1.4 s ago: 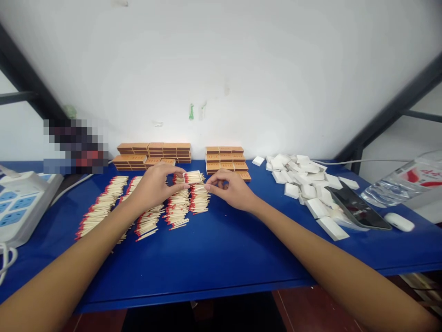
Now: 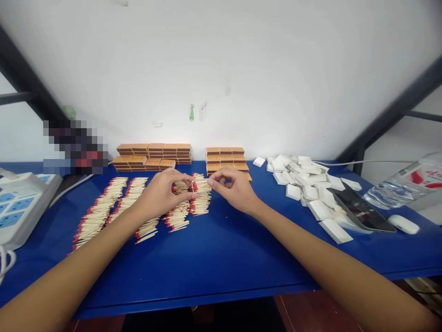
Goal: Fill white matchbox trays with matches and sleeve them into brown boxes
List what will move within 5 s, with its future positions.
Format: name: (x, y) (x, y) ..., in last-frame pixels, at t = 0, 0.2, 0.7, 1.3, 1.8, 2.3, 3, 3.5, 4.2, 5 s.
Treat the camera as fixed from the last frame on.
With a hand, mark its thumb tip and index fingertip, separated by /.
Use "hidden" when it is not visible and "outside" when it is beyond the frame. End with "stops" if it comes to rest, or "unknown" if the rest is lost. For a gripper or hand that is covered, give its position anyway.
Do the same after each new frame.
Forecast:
white matchbox tray: (201, 185) (200, 186) (203, 188) (200, 187) (207, 176) (209, 173) (209, 171) (206, 182) (207, 176) hidden
brown matchbox sleeve: (167, 163) (167, 163) (167, 163) (167, 163) (170, 163) (170, 166) (188, 174) (189, 180) (199, 177) (205, 185)
left hand: (200, 193)/(195, 185) (200, 193)/(195, 185) (202, 195)/(197, 189) (199, 192)/(196, 184) (169, 163)/(170, 163) (172, 167)/(171, 165) (189, 183)/(184, 169) (191, 186)/(185, 174) (200, 186)/(190, 173) (207, 195)/(199, 172)
right hand: (207, 182)/(209, 183) (206, 184)/(208, 187) (208, 183)/(209, 183) (204, 193)/(205, 182) (211, 184)/(214, 177) (212, 181)/(217, 176) (211, 180)/(217, 171) (209, 190)/(212, 180) (203, 192)/(204, 165) (211, 190)/(201, 178)

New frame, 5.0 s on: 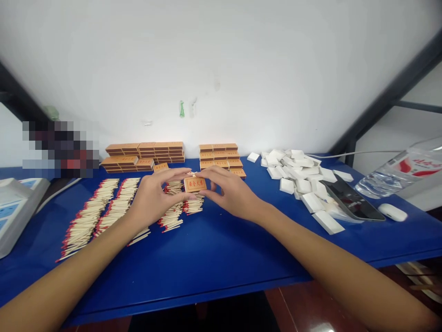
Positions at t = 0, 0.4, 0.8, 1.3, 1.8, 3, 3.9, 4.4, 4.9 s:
brown matchbox sleeve: (195, 184) (226, 178) (221, 175) stops
white matchbox tray: (253, 157) (253, 157) (253, 157) (253, 157) (252, 158) (252, 140) (187, 180) (186, 183) (188, 185)
left hand: (199, 194)/(191, 171) (174, 173)/(177, 164) (169, 170)/(173, 165) (171, 172)/(174, 168) (173, 172)/(175, 168) (180, 177)/(181, 170) (185, 189)/(182, 178) (184, 189)/(182, 179) (186, 193)/(186, 180)
right hand: (204, 189)/(193, 177) (231, 182)/(227, 176) (226, 179)/(224, 175) (229, 170)/(230, 170) (251, 163)/(251, 160) (251, 143)/(246, 138) (200, 188)/(206, 185) (206, 213)/(207, 216) (208, 197)/(212, 199)

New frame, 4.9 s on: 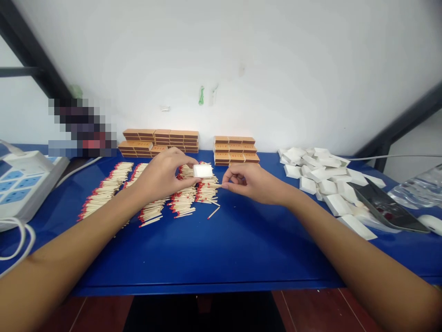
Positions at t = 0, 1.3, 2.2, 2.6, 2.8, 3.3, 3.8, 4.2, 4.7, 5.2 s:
white matchbox tray: (203, 171) (206, 172) (207, 174) (210, 176) (211, 180) (210, 176) (207, 172) (207, 174) (207, 174) (210, 179)
pair of red-tipped matchsticks: (214, 212) (216, 210) (215, 216) (211, 183) (210, 182) hidden hidden hidden hidden hidden
red-tipped matchstick: hidden hidden hidden (214, 203) (214, 203) (214, 203) (212, 203) (202, 208) (203, 207) (212, 179)
left hand: (199, 179)/(200, 166) (200, 180)/(200, 165) (204, 182)/(202, 168) (205, 185)/(204, 170) (208, 188)/(208, 173) (205, 185)/(204, 170) (204, 182)/(202, 167) (204, 183)/(202, 167) (203, 183)/(201, 168) (206, 188)/(205, 172)
right hand: (222, 185)/(226, 189) (225, 205)/(229, 206) (222, 214)/(225, 215) (218, 188)/(223, 190) (220, 181)/(223, 183) (218, 185)/(225, 188) (220, 203)/(224, 206) (211, 205)/(214, 206) (213, 203)/(215, 206) (221, 179)/(224, 182)

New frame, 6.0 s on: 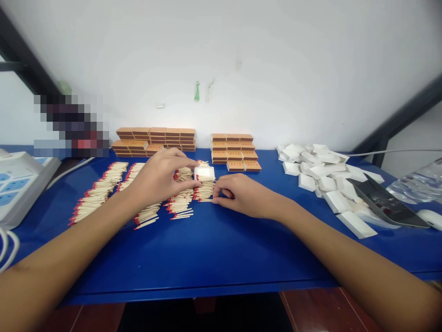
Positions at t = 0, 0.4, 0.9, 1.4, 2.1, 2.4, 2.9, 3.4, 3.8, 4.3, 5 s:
red-tipped matchstick: hidden hidden (204, 203) (207, 184) hidden hidden hidden hidden hidden hidden hidden
red-tipped matchstick: hidden hidden hidden hidden hidden (206, 204) (203, 202) (202, 203) (209, 178) hidden hidden
right hand: (216, 201)/(219, 203) (217, 196)/(221, 200) (214, 204)/(217, 205) (216, 187)/(219, 190) (216, 192)/(220, 194) (216, 203)/(218, 206) (212, 200)/(212, 202) (213, 202)/(213, 206) (218, 178)/(219, 181) (212, 197)/(212, 200) (215, 204)/(218, 207)

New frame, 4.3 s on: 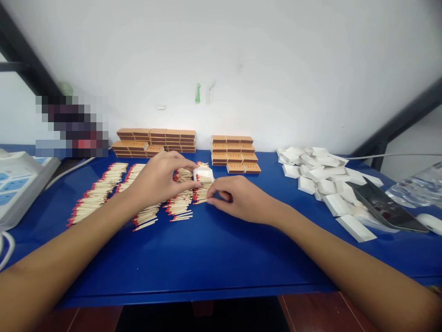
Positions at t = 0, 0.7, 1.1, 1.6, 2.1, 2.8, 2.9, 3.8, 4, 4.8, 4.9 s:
white matchbox tray: (203, 175) (202, 176) (202, 176) (203, 177) (205, 180) (205, 177) (204, 177) (209, 182) (211, 185) (206, 176) (205, 174)
red-tipped matchstick: hidden (204, 205) (200, 208) (204, 208) (208, 185) hidden hidden hidden hidden hidden hidden
red-tipped matchstick: hidden hidden hidden hidden (225, 210) (231, 217) (225, 217) (211, 187) (212, 184) hidden hidden
red-tipped matchstick: hidden hidden hidden hidden (219, 213) (219, 213) (219, 213) (211, 190) hidden hidden hidden
left hand: (201, 185)/(197, 171) (201, 185)/(197, 170) (201, 185)/(198, 172) (201, 186)/(197, 172) (206, 188)/(201, 173) (203, 186)/(199, 170) (203, 186)/(199, 171) (207, 190)/(203, 175) (212, 194)/(207, 180) (206, 185)/(200, 171) (205, 183)/(199, 170)
right hand: (212, 199)/(211, 202) (215, 206)/(218, 209) (212, 205)/(213, 210) (213, 204)/(215, 208) (218, 185)/(222, 187) (234, 216)/(234, 217) (228, 214)/(230, 217) (216, 190)/(221, 191) (217, 181)/(220, 183) (213, 206)/(215, 207) (212, 205)/(212, 205)

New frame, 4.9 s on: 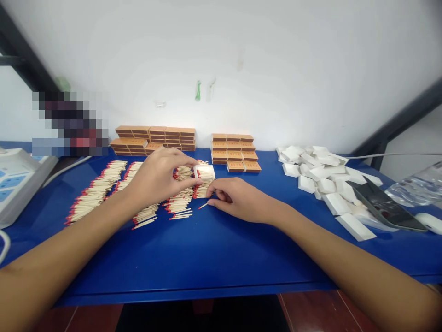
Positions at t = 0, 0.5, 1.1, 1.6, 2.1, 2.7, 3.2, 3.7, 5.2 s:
white matchbox tray: (204, 172) (203, 170) (202, 169) (210, 180) (210, 182) (204, 168) (205, 171) (210, 179) (204, 168)
red-tipped matchstick: (204, 206) (204, 205) (205, 201) (211, 176) hidden hidden hidden hidden hidden
red-tipped matchstick: hidden hidden hidden hidden hidden (202, 204) (202, 204) (211, 174) hidden
left hand: (205, 181)/(198, 167) (204, 178)/(197, 167) (201, 181)/(196, 166) (211, 192)/(204, 177) (211, 191)/(207, 179) (202, 176)/(197, 166) (203, 178)/(198, 167) (210, 187)/(203, 175) (202, 174)/(197, 166)
right hand: (212, 202)/(211, 202) (212, 201)/(211, 201) (213, 198)/(216, 202) (219, 177)/(221, 180) (218, 181)/(219, 183) (210, 202)/(212, 205) (210, 201)/(211, 205) (219, 176)/(220, 179) (198, 213)/(199, 210)

